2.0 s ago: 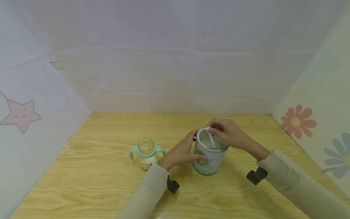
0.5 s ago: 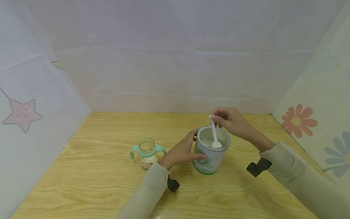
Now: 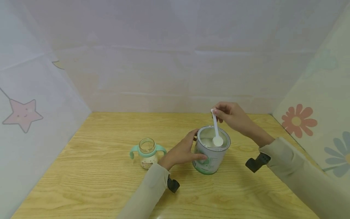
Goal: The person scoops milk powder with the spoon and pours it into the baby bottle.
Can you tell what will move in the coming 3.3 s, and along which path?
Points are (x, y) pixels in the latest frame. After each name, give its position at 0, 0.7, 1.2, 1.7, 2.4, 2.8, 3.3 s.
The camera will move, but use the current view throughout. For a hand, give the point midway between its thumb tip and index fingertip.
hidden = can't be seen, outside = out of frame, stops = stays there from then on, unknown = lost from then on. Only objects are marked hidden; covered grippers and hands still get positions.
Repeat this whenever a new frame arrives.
white plastic measuring spoon: (216, 130) (216, 130) (210, 130) (205, 129) (195, 134) (188, 135) (182, 137)
left hand: (208, 143) (202, 139) (187, 133) (175, 132) (159, 136) (155, 140) (154, 143)
right hand: (216, 114) (212, 114) (205, 114) (201, 114) (197, 118) (193, 121) (190, 123)

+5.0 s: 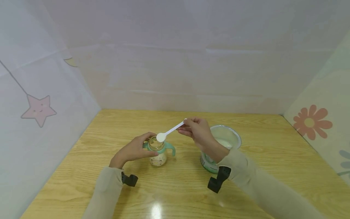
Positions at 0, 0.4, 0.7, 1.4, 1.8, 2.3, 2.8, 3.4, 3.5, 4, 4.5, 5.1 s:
white plastic measuring spoon: (171, 131) (169, 132) (169, 133) (167, 134) (165, 137) (165, 139) (165, 141) (164, 142) (164, 142) (163, 143) (163, 142) (167, 138)
right hand: (187, 122) (185, 125) (184, 126) (181, 131) (178, 134) (176, 138) (175, 142) (175, 145) (175, 146) (174, 147) (175, 147) (178, 143)

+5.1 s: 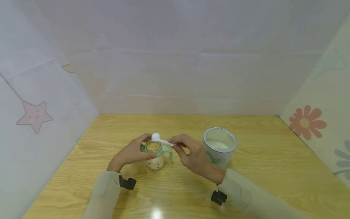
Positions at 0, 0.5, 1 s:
white plastic measuring spoon: (163, 141) (175, 138) (194, 134)
left hand: (160, 146) (165, 142) (174, 140)
right hand: (174, 145) (188, 142) (209, 134)

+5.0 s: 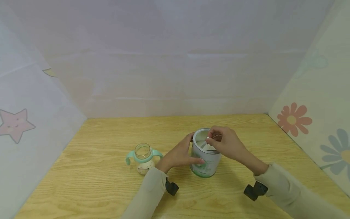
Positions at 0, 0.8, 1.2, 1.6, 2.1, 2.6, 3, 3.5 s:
white plastic measuring spoon: (205, 144) (208, 142) (211, 139) (212, 140) (214, 141) (216, 140) (215, 138) (216, 133)
right hand: (211, 142) (216, 135) (225, 130) (226, 130) (224, 134) (225, 131) (222, 126) (226, 119)

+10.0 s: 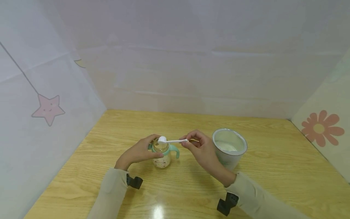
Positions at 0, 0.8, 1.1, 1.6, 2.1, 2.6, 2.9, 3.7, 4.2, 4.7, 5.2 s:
white plastic measuring spoon: (173, 141) (171, 143) (169, 145) (170, 144) (172, 141) (175, 138) (179, 137) (199, 133) (217, 129) (231, 128) (235, 128)
left hand: (167, 147) (167, 147) (167, 147) (166, 147) (167, 146) (169, 144) (170, 143) (182, 138) (196, 137) (208, 139) (215, 142)
right hand: (188, 143) (185, 148) (183, 150) (183, 150) (187, 144) (193, 138) (198, 135) (218, 127) (234, 120) (246, 116) (248, 114)

